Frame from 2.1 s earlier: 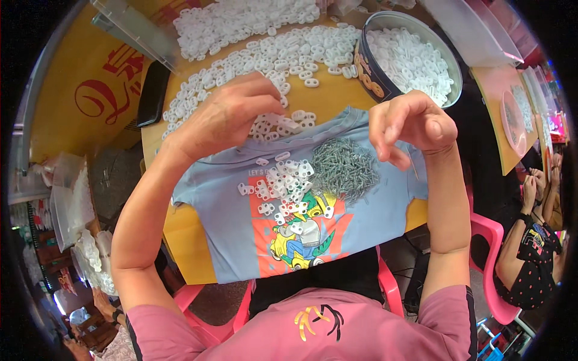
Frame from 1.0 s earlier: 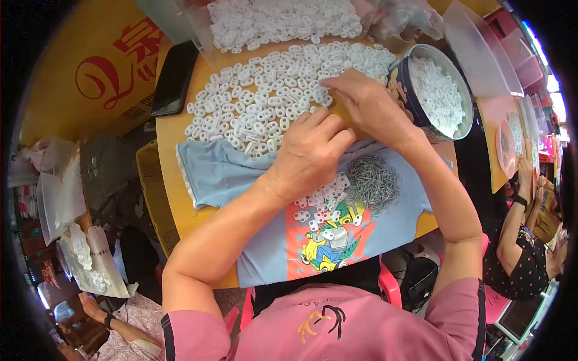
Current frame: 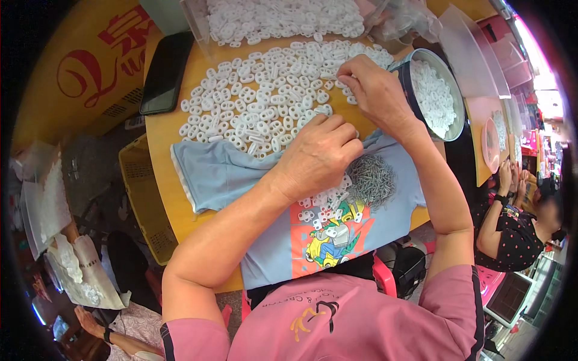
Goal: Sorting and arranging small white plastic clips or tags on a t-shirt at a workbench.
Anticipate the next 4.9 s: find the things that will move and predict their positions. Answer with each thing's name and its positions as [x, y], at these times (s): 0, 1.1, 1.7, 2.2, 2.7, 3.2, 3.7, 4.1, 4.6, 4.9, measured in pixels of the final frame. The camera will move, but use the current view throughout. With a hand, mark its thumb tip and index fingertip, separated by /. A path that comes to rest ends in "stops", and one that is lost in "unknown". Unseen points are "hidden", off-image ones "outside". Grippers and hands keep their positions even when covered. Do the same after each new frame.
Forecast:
left hand: [344, 156]/[345, 154] [339, 138]/[341, 137] [340, 142]/[344, 142] [340, 142]/[346, 141] [342, 142]/[346, 140] [347, 144]/[350, 137] [340, 147]/[344, 143] stops
right hand: [341, 79]/[343, 75] [356, 133]/[352, 128] [318, 98]/[324, 87] [347, 83]/[344, 77] [340, 78]/[335, 71] [341, 129]/[333, 118] [323, 86]/[314, 78] [329, 75]/[318, 66] [326, 79]/[312, 68] [331, 78]/[314, 67]

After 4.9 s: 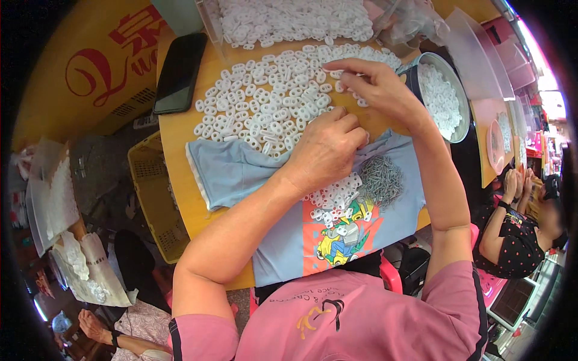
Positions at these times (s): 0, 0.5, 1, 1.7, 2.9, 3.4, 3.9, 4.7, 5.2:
right hand: [342, 80]/[325, 69] [328, 82]/[327, 74] [322, 75]/[324, 69] [361, 173]/[356, 165] [346, 132]/[340, 128] [314, 90]/[305, 80] [370, 152]/[362, 147] [307, 94]/[303, 84] [312, 82]/[311, 76]

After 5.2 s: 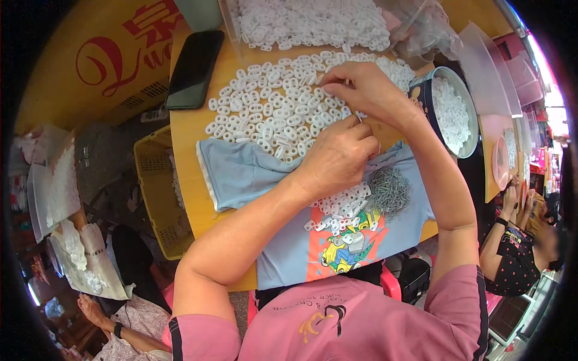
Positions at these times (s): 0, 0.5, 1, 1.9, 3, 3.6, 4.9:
left hand: [361, 156]/[367, 154] [362, 156]/[365, 156] [362, 158]/[366, 157] [371, 150]/[366, 145] stops
right hand: [328, 88]/[327, 83] [433, 360]/outside [438, 357]/outside [370, 113]/[365, 103] [368, 92]/[370, 83] [365, 90]/[368, 83] [361, 94]/[362, 81]

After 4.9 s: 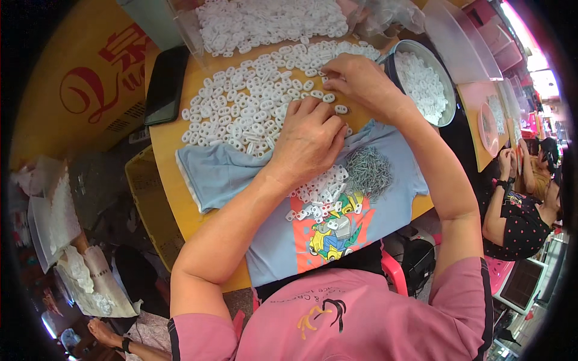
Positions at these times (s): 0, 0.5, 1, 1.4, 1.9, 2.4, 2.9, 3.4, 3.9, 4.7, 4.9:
white plastic clip: hidden [323, 71] [344, 100] hidden hidden hidden hidden hidden hidden hidden hidden
right hand: [328, 82]/[328, 69] [330, 77]/[330, 69] [355, 103]/[354, 94] [337, 143]/[331, 135] [320, 80]/[318, 68] [321, 68]/[313, 60] [322, 76]/[314, 68] [307, 69]/[302, 62] [302, 59]/[299, 53] [338, 152]/[333, 143] [325, 78]/[319, 69]

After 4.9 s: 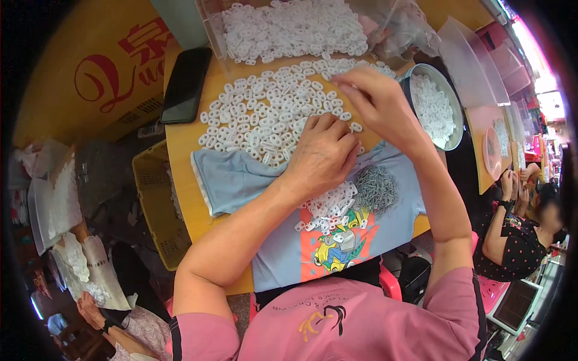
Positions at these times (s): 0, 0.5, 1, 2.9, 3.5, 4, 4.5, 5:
right hand: [343, 96]/[338, 87] [324, 84]/[316, 77] [331, 77]/[325, 68] [333, 87]/[329, 80] [336, 82]/[332, 75] [326, 80]/[326, 74] [323, 86]/[322, 75] [322, 85]/[323, 80]

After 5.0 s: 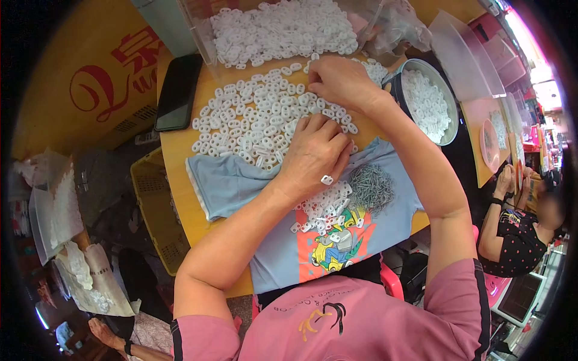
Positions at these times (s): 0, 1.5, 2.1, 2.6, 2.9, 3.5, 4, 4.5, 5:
white plastic clip: hidden hidden hidden [302, 71] [331, 90] hidden hidden hidden hidden
right hand: [313, 85]/[313, 80] [320, 61]/[317, 50] [321, 56]/[317, 50] [305, 71]/[308, 65] [339, 96]/[337, 88] [338, 82]/[338, 72] [338, 79]/[333, 71] [327, 74]/[328, 67] [354, 155]/[347, 152]

